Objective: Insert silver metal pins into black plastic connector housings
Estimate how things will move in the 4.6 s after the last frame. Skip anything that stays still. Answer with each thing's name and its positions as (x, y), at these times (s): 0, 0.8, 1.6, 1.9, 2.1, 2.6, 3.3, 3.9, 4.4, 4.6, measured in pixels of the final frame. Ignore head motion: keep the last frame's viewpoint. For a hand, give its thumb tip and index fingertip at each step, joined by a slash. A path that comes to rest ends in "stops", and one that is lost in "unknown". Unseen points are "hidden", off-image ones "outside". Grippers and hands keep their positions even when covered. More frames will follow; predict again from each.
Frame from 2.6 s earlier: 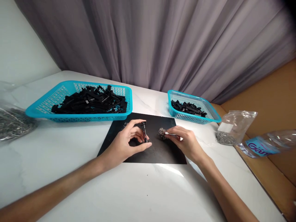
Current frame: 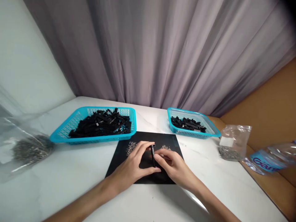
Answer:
black plastic connector housing: hidden hidden (135, 135) (140, 139) (139, 141) (138, 140) (141, 141) (141, 144) (146, 152) (145, 150)
thin white-tipped metal tool: (166, 158) (188, 127) hidden hidden hidden hidden (153, 154) (154, 151) (162, 154) (162, 154)
left hand: (158, 169)/(156, 146) (108, 130)/(109, 126) (138, 131)/(142, 126) (145, 153)/(144, 131) (143, 154)/(143, 132) (144, 150)/(140, 131) (145, 152)/(143, 131) (146, 156)/(144, 135) (148, 164)/(150, 141) (148, 162)/(150, 140)
right hand: (155, 158)/(154, 164) (182, 128)/(182, 130) (141, 171)/(135, 159) (142, 160)/(142, 162) (140, 165)/(137, 160) (141, 156)/(141, 158) (144, 157)/(144, 159) (145, 154)/(146, 155) (151, 156)/(153, 157) (152, 156)/(153, 157)

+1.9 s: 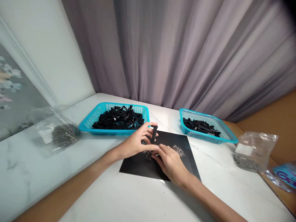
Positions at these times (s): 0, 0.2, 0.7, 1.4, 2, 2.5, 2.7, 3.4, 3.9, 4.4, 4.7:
black plastic connector housing: (154, 134) (154, 136) (153, 135) (155, 136) (155, 139) (159, 147) (158, 145) (159, 144) (160, 145) (159, 138) (160, 140)
thin white-tipped metal tool: hidden hidden hidden (165, 150) (167, 147) (174, 150) (175, 150) (176, 152) (177, 152) (181, 152) (181, 154)
left hand: (159, 147)/(158, 127) (157, 149)/(157, 128) (159, 145)/(155, 127) (159, 147)/(156, 127) (159, 151)/(157, 131) (160, 158)/(163, 137) (160, 156)/(163, 136) (162, 155)/(162, 135) (161, 155)/(164, 136) (166, 150)/(162, 129) (166, 152)/(161, 132)
right hand: (154, 155)/(154, 156) (152, 159)/(149, 153) (154, 150)/(153, 152) (156, 151)/(156, 153) (158, 149)/(158, 150) (164, 151)/(165, 152) (165, 151)/(166, 152) (166, 152)/(164, 153) (167, 152)/(165, 153) (168, 150)/(167, 151) (169, 150)/(166, 151)

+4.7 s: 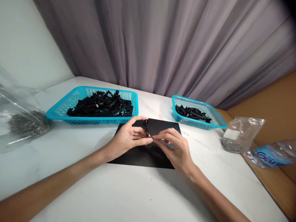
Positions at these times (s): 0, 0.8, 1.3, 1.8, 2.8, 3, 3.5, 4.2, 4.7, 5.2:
black plastic connector housing: (147, 129) (144, 126) (149, 136) (150, 139) (152, 147) (151, 147) (151, 144) (150, 138) stops
thin white-tipped metal tool: (168, 142) (169, 142) (167, 145) (167, 145) (167, 147) (167, 148) (167, 148) (163, 148) (160, 148) (159, 148)
left hand: (153, 141)/(148, 120) (153, 138)/(146, 117) (149, 146)/(154, 124) (147, 145)/(157, 129) (151, 153)/(160, 137) (151, 153)/(159, 136) (152, 152)/(158, 131) (149, 147)/(154, 127) (149, 146)/(155, 126) (148, 146)/(154, 128)
right hand: (156, 139)/(152, 140) (154, 139)/(154, 142) (155, 142)/(154, 146) (154, 147)/(151, 152) (152, 158)/(154, 158) (153, 158)/(154, 157) (155, 154)/(154, 157) (158, 146)/(155, 144) (159, 149)/(155, 149) (161, 146)/(157, 148)

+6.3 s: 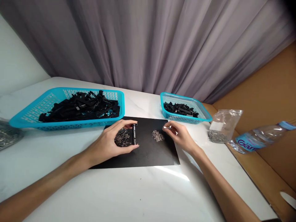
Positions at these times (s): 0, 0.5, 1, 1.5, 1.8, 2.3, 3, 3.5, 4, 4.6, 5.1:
black plastic connector housing: (134, 134) (141, 143) (144, 147) (145, 147) (145, 148) (145, 147) (144, 146) (144, 149) (140, 142) (133, 129) (140, 141)
thin white-tipped metal tool: (171, 128) (160, 135) (155, 148) (154, 147) (154, 150) (156, 150) (158, 163) (156, 161) (163, 150) (146, 162) (159, 144)
left hand: (137, 145)/(137, 123) (143, 155)/(144, 130) (144, 157)/(146, 137) (145, 157)/(148, 136) (146, 158)/(148, 137) (145, 158)/(149, 136) (146, 159)/(146, 134) (145, 162)/(147, 136) (141, 154)/(145, 130) (137, 140)/(133, 120) (142, 155)/(143, 129)
right hand: (163, 129)/(163, 130) (155, 136)/(150, 131) (154, 140)/(147, 133) (153, 140)/(149, 129) (153, 141)/(152, 128) (155, 140)/(155, 131) (153, 145)/(153, 129) (154, 145)/(147, 132) (153, 138)/(149, 136) (142, 155)/(137, 157) (154, 139)/(149, 134)

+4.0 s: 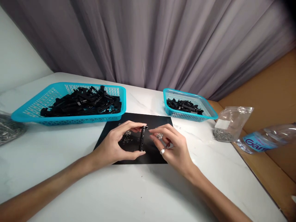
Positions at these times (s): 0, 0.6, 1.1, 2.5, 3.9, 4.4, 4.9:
black plastic connector housing: (142, 139) (134, 125) (142, 137) (147, 145) (147, 146) (147, 144) (135, 124)
thin white-tipped metal tool: (166, 147) (148, 159) (161, 141) (157, 151) (159, 157) (162, 156) (154, 169)
left hand: (143, 151)/(146, 127) (139, 137)/(135, 116) (144, 152)/(145, 126) (147, 156)/(151, 132) (147, 157)/(152, 132) (147, 157)/(150, 130) (140, 136)/(136, 114)
right hand: (156, 135)/(151, 132) (144, 152)/(138, 153) (156, 136)/(151, 130) (160, 140)/(151, 134) (158, 142)/(152, 137) (158, 137)/(153, 134) (141, 162)/(133, 153)

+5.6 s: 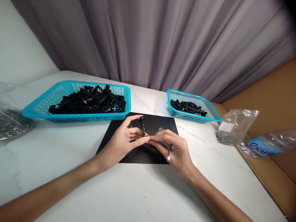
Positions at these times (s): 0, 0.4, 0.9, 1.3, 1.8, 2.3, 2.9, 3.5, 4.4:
black plastic connector housing: (143, 126) (141, 127) (144, 130) (145, 127) (151, 141) (152, 143) (152, 144) stops
thin white-tipped metal tool: (170, 152) (171, 150) (165, 148) hidden hidden hidden hidden hidden hidden
left hand: (149, 137)/(144, 117) (148, 138)/(142, 118) (146, 143)/(147, 118) (149, 140)/(146, 117) (153, 157)/(153, 130) (154, 159)/(154, 132) (155, 159)/(155, 132) (156, 161)/(155, 134) (151, 159)/(153, 134)
right hand: (153, 142)/(150, 141) (155, 138)/(151, 136) (153, 141)/(148, 142) (155, 141)/(148, 139) (163, 131)/(159, 130) (158, 133)/(156, 135) (159, 135)/(156, 137) (159, 136)/(154, 138) (156, 134)/(155, 132)

